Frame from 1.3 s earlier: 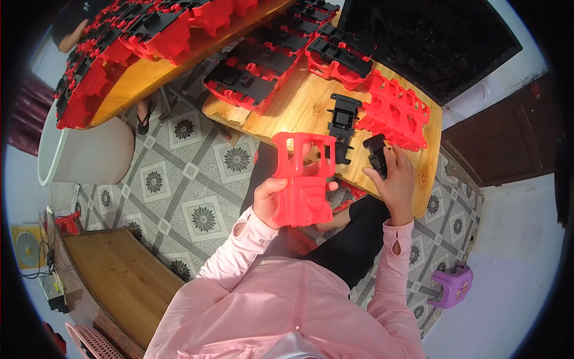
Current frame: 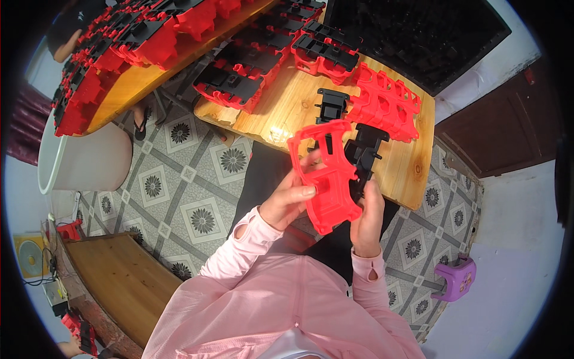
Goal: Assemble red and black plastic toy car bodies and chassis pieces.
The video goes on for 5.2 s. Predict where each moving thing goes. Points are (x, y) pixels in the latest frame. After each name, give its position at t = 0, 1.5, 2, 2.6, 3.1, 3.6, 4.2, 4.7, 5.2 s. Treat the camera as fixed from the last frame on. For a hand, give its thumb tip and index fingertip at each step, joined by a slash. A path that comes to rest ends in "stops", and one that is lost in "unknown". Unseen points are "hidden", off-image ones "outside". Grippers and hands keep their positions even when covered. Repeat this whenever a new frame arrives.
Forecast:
red toy car body: (326, 178) (312, 181) (305, 170) (259, 157) (299, 85) (311, 90) stops
black toy car chassis: (363, 157) (337, 177) (326, 170) (280, 154) (316, 87) (321, 77) stops
black toy car chassis: (330, 112) (330, 112) (330, 112) (328, 118) (355, 142) (356, 143) (369, 130) (365, 147) (365, 147)
red toy car body: (383, 121) (383, 121) (383, 121) (383, 121) (383, 121) (383, 121) (407, 112) (394, 111) (411, 147)
red toy car body: (387, 101) (387, 101) (387, 101) (387, 101) (387, 101) (387, 101) (408, 95) (397, 90) (413, 101)
red toy car body: (391, 85) (391, 85) (391, 85) (391, 85) (391, 85) (391, 85) (408, 82) (402, 77) (407, 83)
left hand: (314, 191)/(325, 152) (325, 188)/(307, 140) (326, 174)/(305, 135) (278, 149)/(256, 131) (310, 77)/(274, 86) (342, 142)/(315, 115) (387, 133)/(378, 115) (397, 91)/(391, 95) (422, 131)/(412, 128)
right hand: (369, 183)/(361, 166) (335, 213)/(339, 196) (361, 171)/(364, 135) (314, 148)/(322, 120) (348, 174)/(348, 155) (365, 153)/(374, 139) (407, 114)/(407, 114) (417, 94)/(415, 91) (406, 158)/(425, 127)

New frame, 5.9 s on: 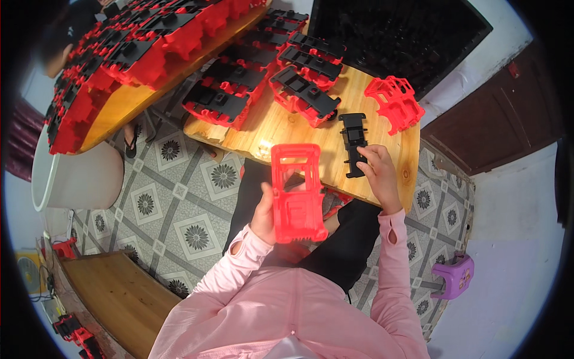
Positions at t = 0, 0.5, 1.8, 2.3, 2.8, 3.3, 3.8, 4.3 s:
black toy car chassis: (355, 144) (341, 179) (315, 181) (293, 173) (293, 136) (302, 117) (306, 113) (306, 113)
red toy car body: (298, 193) (309, 183) (291, 182) (305, 160) (287, 153) (299, 134) (301, 129) (301, 129)
red toy car body: (398, 109) (398, 109) (398, 109) (398, 109) (398, 109) (398, 109) (398, 115) (382, 150)
red toy car body: (391, 93) (391, 93) (391, 93) (391, 93) (391, 93) (391, 93) (392, 99) (371, 130)
black toy wheel: hidden hidden hidden hidden (336, 113) (356, 116) stops
left hand: (270, 187)/(296, 169) (293, 177)/(300, 154) (315, 178)/(293, 145) (295, 175)/(268, 154) (291, 135)/(265, 125) (301, 124)/(271, 122) (348, 182)/(330, 151) (369, 149)/(362, 136)
right hand: (362, 162)/(364, 147) (346, 216)/(348, 198) (343, 170)/(350, 137) (320, 187)/(320, 160) (332, 122)/(333, 105) (331, 119)/(337, 90) (413, 121)/(417, 119) (410, 143)/(410, 138)

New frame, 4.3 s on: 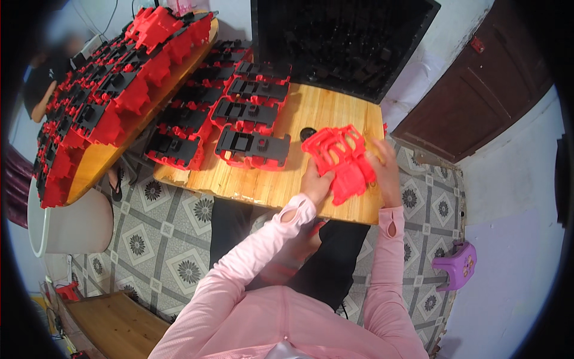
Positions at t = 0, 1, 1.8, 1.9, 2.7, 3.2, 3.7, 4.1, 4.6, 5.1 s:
red toy car body: (343, 165) (294, 245) (276, 248) (273, 249) (271, 238) (265, 240) (262, 236) (292, 230) (252, 222) (229, 204)
red toy car body: (332, 146) (333, 121) stops
black toy car chassis: hidden (394, 115) (342, 184) (342, 177) (338, 181) (278, 238) (278, 239) (271, 236) (234, 234) (229, 190)
left hand: (332, 167)/(323, 154) (282, 228)/(299, 220) (267, 240)/(266, 215) (265, 241)/(265, 215) (260, 228)/(255, 206) (261, 230)/(260, 200) (279, 237)/(257, 199) (271, 230)/(256, 202) (220, 215)/(224, 203) (211, 184)/(210, 176)
right hand: (372, 152)/(373, 146) (406, 127)/(409, 116) (338, 178)/(348, 164) (344, 181)/(353, 167) (334, 186)/(340, 176) (290, 264)/(284, 251) (289, 241)/(299, 216) (294, 220)/(297, 186) (267, 246)/(269, 199) (269, 165)/(276, 131)

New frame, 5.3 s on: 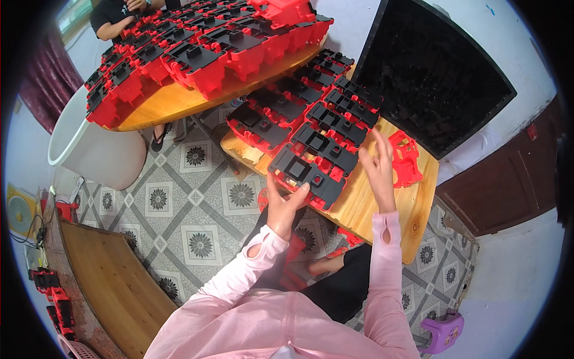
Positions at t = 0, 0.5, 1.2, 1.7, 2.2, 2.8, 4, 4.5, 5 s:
red toy car body: (404, 159) (396, 154) (409, 185) (381, 201) (374, 226) (357, 251) (350, 240) (366, 223) (346, 236)
black toy car chassis: hidden hidden hidden hidden (416, 161) (404, 209) (369, 245) (362, 259) (365, 239)
left hand: (303, 183)/(277, 168) (309, 190)/(270, 172) (360, 264)/(357, 231) (377, 208)/(368, 186) (363, 230)/(366, 201) (346, 250)/(339, 216) (363, 255)/(347, 203) (359, 269)/(348, 211) (363, 262)/(347, 202)
right hand: (355, 151)/(372, 129) (401, 147)/(406, 140) (421, 190)/(427, 190) (414, 147)/(410, 157) (408, 171)/(408, 157) (409, 218)/(413, 208) (370, 259)/(390, 247) (371, 282)/(392, 237) (364, 270)/(371, 240)

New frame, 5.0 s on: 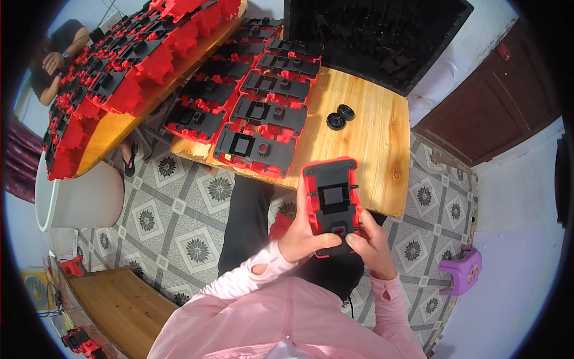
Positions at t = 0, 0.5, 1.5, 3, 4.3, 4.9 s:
red toy car body: (313, 208) (331, 181) (336, 139) (350, 83) stops
black toy car chassis: (334, 206) (355, 175) (345, 125) (354, 69) stops
black toy wheel: (346, 112) (360, 111) (384, 111) stops
black toy car chassis: hidden hidden (404, 78) (339, 176) (364, 217) (363, 199)
red toy car body: hidden hidden hidden hidden (378, 163) (392, 144)
red toy car body: hidden hidden hidden hidden (357, 169) (364, 154)
left hand: (339, 232)/(306, 170) (359, 195)/(326, 151) (360, 143)/(318, 123) (343, 179)/(332, 161) (357, 227)/(368, 211) (350, 200)/(361, 184)
right hand: (347, 239)/(348, 203) (347, 118)/(349, 107) (415, 90)/(424, 84) (383, 140)/(405, 127) (363, 134)/(375, 105) (401, 155)/(405, 159)

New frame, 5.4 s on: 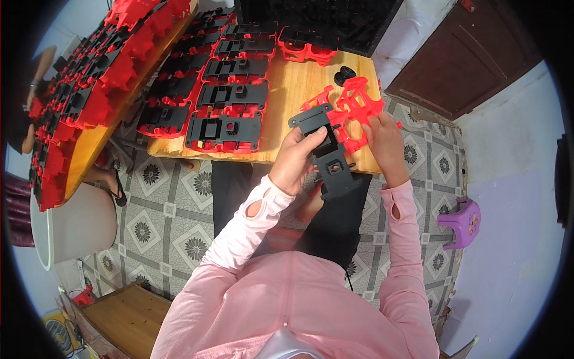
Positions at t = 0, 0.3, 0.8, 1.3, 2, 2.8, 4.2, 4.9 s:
black toy car chassis: (325, 151) (338, 139) (432, 129) (395, 107) (389, 150) (364, 146) (373, 159) (333, 143)
red toy car body: (363, 109) (364, 110) (364, 110) (363, 110) (350, 141) (339, 151) (345, 157) (302, 148)
red toy car body: (321, 101) (321, 101) (323, 115) (295, 95) stops
left hand: (323, 128)/(325, 121) (334, 120)/(338, 114) (346, 160)/(352, 149) (350, 114)/(337, 113) (337, 134)/(338, 117) (338, 142)/(331, 112) (218, 305)/(217, 304) (314, 185)/(291, 128)
right hand: (367, 127)/(375, 124) (358, 159)/(360, 138) (429, 151)/(438, 137) (403, 119)/(402, 108) (383, 178)/(393, 159) (359, 180)/(367, 160) (372, 169)/(387, 132) (339, 147)/(359, 111)

